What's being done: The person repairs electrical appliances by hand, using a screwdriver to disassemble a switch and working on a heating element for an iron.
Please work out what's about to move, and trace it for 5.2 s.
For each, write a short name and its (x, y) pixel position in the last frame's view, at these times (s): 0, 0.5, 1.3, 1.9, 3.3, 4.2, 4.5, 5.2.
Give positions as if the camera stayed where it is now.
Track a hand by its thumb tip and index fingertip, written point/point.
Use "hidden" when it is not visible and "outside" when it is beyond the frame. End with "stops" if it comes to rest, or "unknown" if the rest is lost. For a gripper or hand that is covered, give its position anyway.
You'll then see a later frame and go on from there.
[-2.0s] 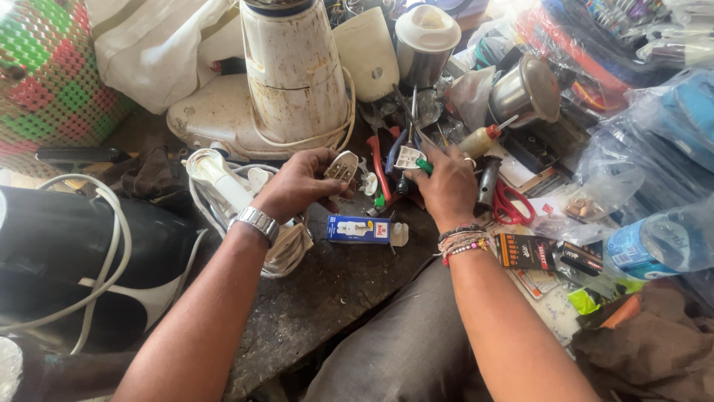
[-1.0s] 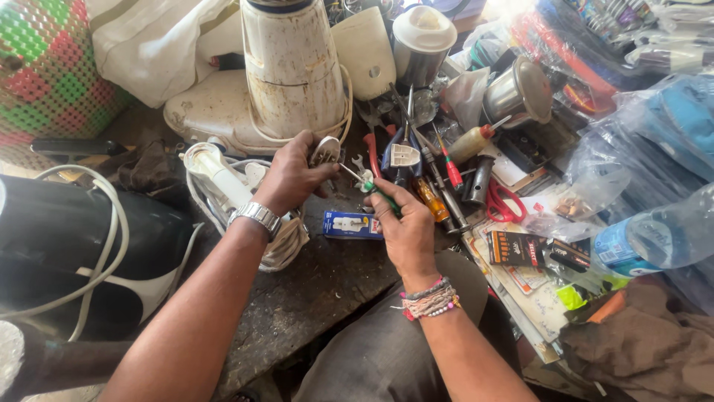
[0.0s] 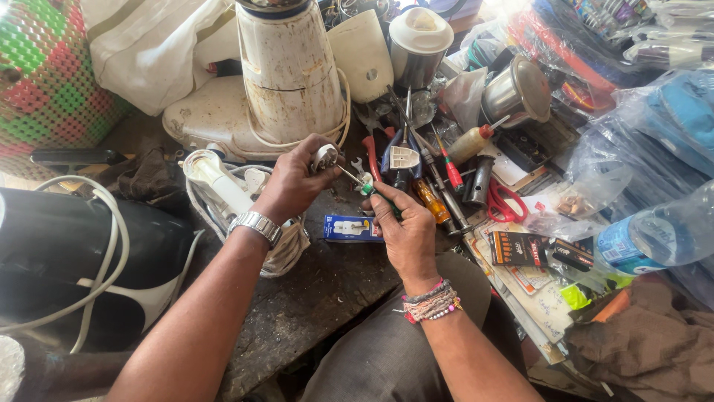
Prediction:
left hand: (340, 170)/(332, 148) (339, 169)/(335, 146) (341, 172)/(335, 156) (343, 173)/(335, 156) (346, 179)/(344, 159) (348, 183)/(349, 160) (349, 183)/(348, 161) (341, 169)/(344, 155)
right hand: (373, 199)/(372, 184) (366, 204)/(367, 185) (373, 200)/(372, 182) (374, 198)/(369, 184) (367, 203)/(364, 186) (357, 208)/(366, 192) (367, 202)/(366, 188) (372, 195)/(374, 184)

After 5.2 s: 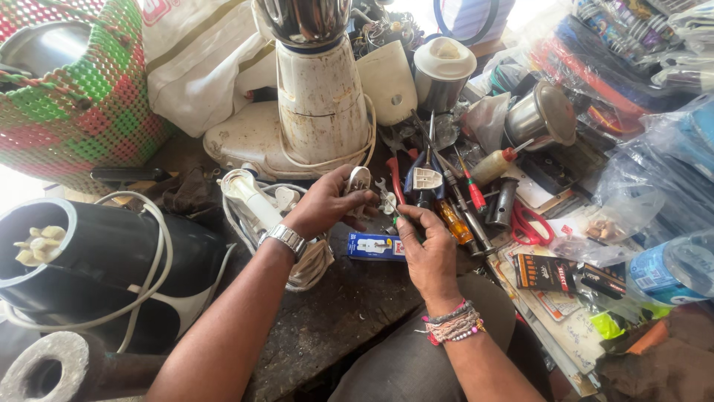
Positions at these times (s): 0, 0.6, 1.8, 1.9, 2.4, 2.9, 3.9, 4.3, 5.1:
white iron connector body with metal terminals: (358, 181) (364, 188) (366, 190) (367, 189) (368, 191) (369, 192) (368, 191) (373, 195) (387, 213)
green-handled screwdriver: (396, 217) (392, 220) (389, 217) (390, 220) (388, 219) (386, 218) (401, 223) (428, 220) (426, 224)
left hand: (368, 194)/(371, 180) (374, 201)/(375, 193) (376, 205)/(371, 197) (376, 205)/(370, 197) (376, 205)/(369, 198) (377, 207)/(370, 199) (377, 205)/(370, 196) (379, 210)/(374, 201) (373, 199)/(380, 192)
right hand: (397, 219)/(400, 208) (387, 221)/(385, 208) (388, 221)/(390, 205) (385, 224)/(388, 206) (386, 226)/(391, 208) (387, 223)/(389, 210) (392, 226)/(399, 209) (412, 213)/(418, 202) (408, 217)/(408, 216)

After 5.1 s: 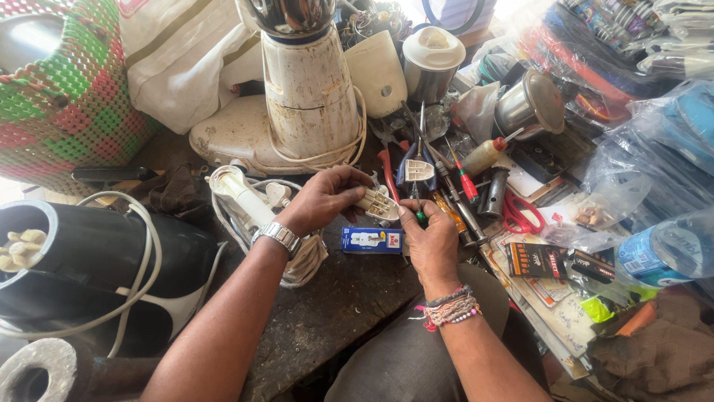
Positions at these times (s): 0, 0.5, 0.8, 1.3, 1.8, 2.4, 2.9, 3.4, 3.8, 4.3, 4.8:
white iron connector body with metal terminals: (378, 204) (378, 208) (378, 210) (393, 202) (390, 206) (362, 231) (363, 236) stops
green-handled screwdriver: (418, 214) (406, 217) (412, 215) (421, 213) (416, 219) (386, 235) (414, 237) (443, 239) (430, 234) (431, 234) (429, 246)
left hand: (364, 191)/(371, 184) (364, 197)/(372, 184) (362, 197)/(372, 183) (341, 166)/(342, 147) (343, 171)/(343, 149) (345, 172)/(345, 153) (350, 175)/(348, 156) (346, 174)/(344, 160) (345, 172)/(343, 160) (340, 171)/(305, 108) (346, 168)/(263, 113)
right hand: (400, 208)/(400, 207) (378, 226)/(392, 189) (376, 225)/(390, 190) (392, 215)/(412, 189) (387, 220)/(407, 198) (365, 242)/(377, 215) (378, 233)/(394, 203) (442, 247)/(447, 224) (438, 248)/(435, 226) (425, 238)/(442, 208) (416, 242)/(471, 187)

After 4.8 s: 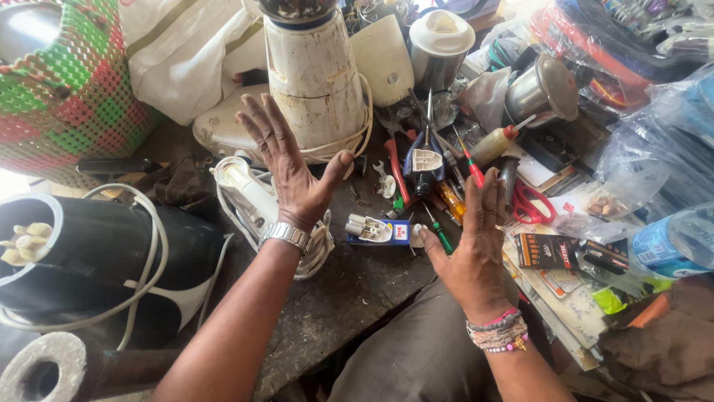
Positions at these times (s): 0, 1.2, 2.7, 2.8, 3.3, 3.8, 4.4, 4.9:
left hand: (351, 155)/(266, 98) (346, 146)/(273, 91) (339, 147)/(269, 92) (339, 147)/(273, 93) (338, 147)/(273, 94) (338, 148)/(274, 92) (343, 151)/(294, 100) (338, 150)/(328, 133)
right hand: (422, 231)/(480, 174) (354, 191)/(351, 189) (363, 183)/(359, 181) (366, 173)/(362, 174) (376, 185)/(366, 182) (361, 183)/(366, 187) (329, 300)/(320, 298) (331, 309)/(324, 302)

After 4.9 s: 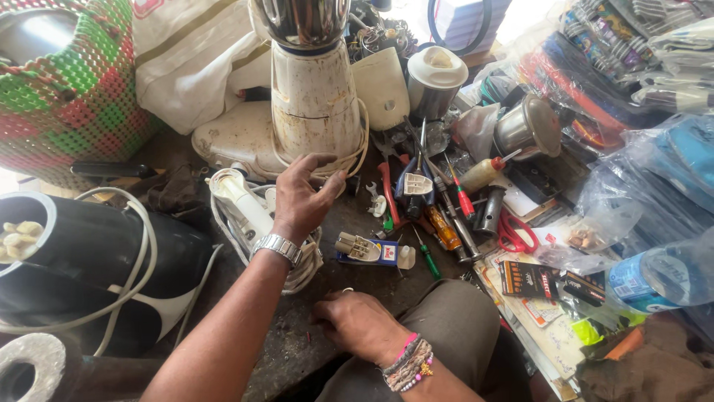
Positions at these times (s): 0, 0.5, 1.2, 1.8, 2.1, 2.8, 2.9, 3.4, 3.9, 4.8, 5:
left hand: (342, 174)/(334, 157) (337, 172)/(321, 145) (337, 172)/(327, 154) (336, 175)/(325, 156) (335, 171)/(324, 153) (348, 181)/(323, 142) (358, 189)/(309, 121) (373, 200)/(312, 118) (371, 192)/(304, 114) (354, 175)/(286, 112) (354, 176)/(284, 113)
right hand: (324, 330)/(318, 322) (454, 368)/(439, 349) (525, 277)/(552, 274) (424, 313)/(365, 259) (493, 123)/(473, 33) (477, 147)/(443, 47) (473, 149)/(444, 26) (427, 198)/(374, 75) (444, 187)/(551, 134) (618, 202)/outside (565, 212)/(694, 185)

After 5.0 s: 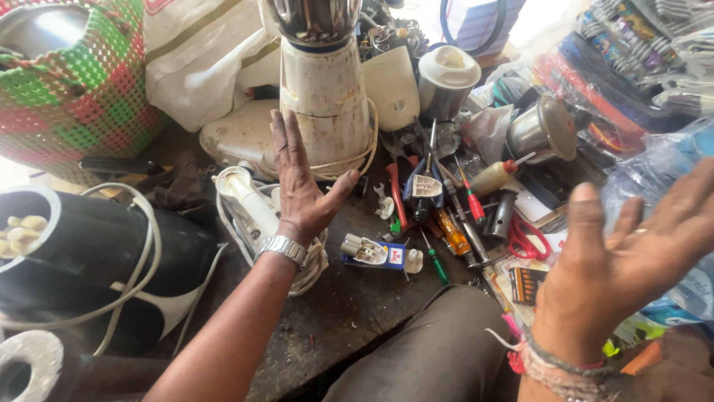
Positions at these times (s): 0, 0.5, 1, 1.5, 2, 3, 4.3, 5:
left hand: (356, 175)/(286, 111) (359, 178)/(312, 116) (372, 212)/(355, 204) (360, 185)/(333, 207) (357, 185)/(341, 138) (323, 159)/(254, 120) (350, 173)/(331, 196) (333, 163)/(322, 190)
right hand: (571, 216)/(708, 190) (467, 207)/(564, 167) (379, 248)/(384, 223) (394, 231)/(405, 224) (390, 233)/(428, 192) (416, 226)/(420, 211) (401, 235)/(427, 267) (400, 235)/(422, 266)

